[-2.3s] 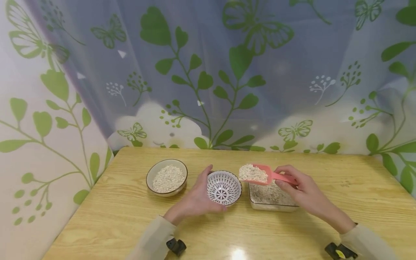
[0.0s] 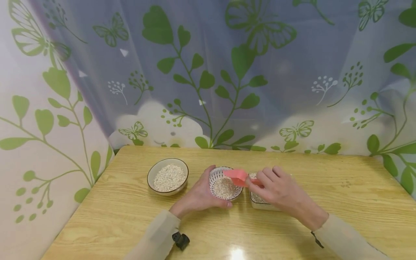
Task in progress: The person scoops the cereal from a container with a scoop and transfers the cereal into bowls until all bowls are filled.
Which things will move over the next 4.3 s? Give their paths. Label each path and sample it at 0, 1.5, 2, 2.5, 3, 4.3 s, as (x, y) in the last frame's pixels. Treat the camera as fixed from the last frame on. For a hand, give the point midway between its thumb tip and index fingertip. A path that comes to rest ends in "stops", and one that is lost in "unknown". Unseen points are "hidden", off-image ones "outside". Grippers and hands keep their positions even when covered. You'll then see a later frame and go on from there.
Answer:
pink plastic scoop: (240, 178) (275, 180) (283, 185) (292, 186) (294, 186) (308, 185)
rectangular clear cereal container: (273, 194) (273, 194) (276, 193) (285, 193) (284, 193) hidden
left hand: (222, 181) (249, 176) (257, 182) (269, 180) (268, 182) unknown
right hand: (251, 178) (282, 180) (288, 182) (297, 184) (299, 185) (313, 182)

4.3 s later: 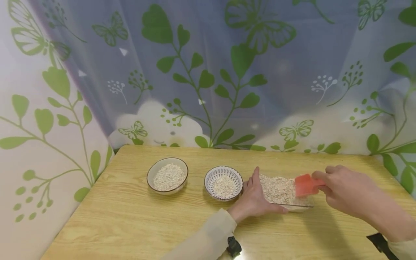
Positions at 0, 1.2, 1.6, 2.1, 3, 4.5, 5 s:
pink plastic scoop: (308, 185) (292, 186) (287, 188) (284, 189) (302, 178) (275, 167) (254, 170)
right hand: (312, 182) (296, 184) (292, 187) (289, 187) (307, 180) (282, 170) (261, 172)

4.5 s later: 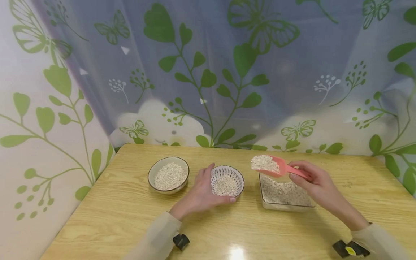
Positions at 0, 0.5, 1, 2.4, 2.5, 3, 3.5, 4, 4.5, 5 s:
pink plastic scoop: (276, 167) (256, 170) (240, 178) (235, 177) (235, 176) (238, 177) (246, 174) (270, 172) (298, 182) (309, 188)
left hand: (223, 178) (223, 178) (223, 179) (222, 178) (222, 179) (222, 178) (222, 179) (220, 178) (232, 173) (267, 184)
right hand: (284, 170) (262, 172) (250, 174) (247, 180) (248, 179) (248, 177) (255, 176) (279, 174) (304, 180) (312, 181)

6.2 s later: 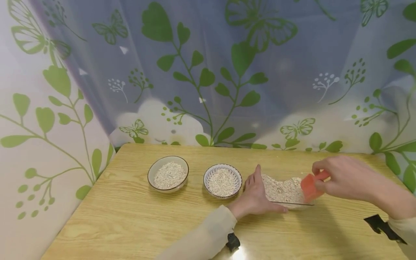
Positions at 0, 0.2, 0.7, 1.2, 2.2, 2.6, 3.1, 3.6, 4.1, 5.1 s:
pink plastic scoop: (313, 186) (312, 187) (299, 191) (287, 188) (286, 189) (285, 188) (298, 180) (306, 170) (307, 164) (296, 165)
right hand: (310, 179) (310, 179) (300, 186) (291, 185) (291, 188) (291, 187) (307, 181) (314, 174) (315, 171) (306, 170)

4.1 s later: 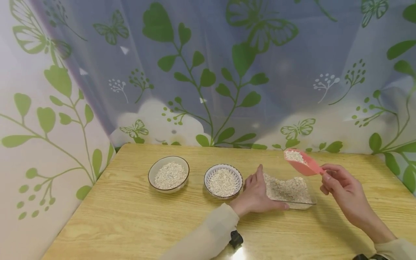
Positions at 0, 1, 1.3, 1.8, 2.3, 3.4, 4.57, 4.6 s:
pink plastic scoop: (307, 164) (297, 165) (288, 165) (271, 168) (247, 173) (242, 173) stops
left hand: (271, 180) (224, 173) (217, 174) (221, 177) (224, 177) stops
right hand: (315, 171) (307, 170) (299, 170) (280, 171) (258, 171) (252, 175) (250, 172) (251, 171)

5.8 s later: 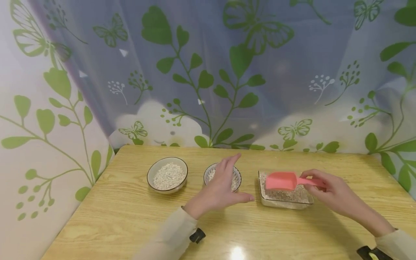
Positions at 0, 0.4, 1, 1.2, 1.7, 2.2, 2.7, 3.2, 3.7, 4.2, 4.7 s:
pink plastic scoop: (289, 181) (285, 189) (305, 186) (309, 187) (306, 191) (295, 186) (284, 183) (288, 186) (300, 176) (304, 169) (299, 168)
left hand: (245, 173) (268, 183) (270, 179) (270, 181) (269, 180) (270, 180) (269, 180) (270, 180) (270, 180) (270, 177) (241, 173)
right hand: (296, 180) (293, 185) (312, 183) (314, 182) (305, 188) (300, 184) (290, 182) (295, 185) (308, 178) (310, 174) (308, 172)

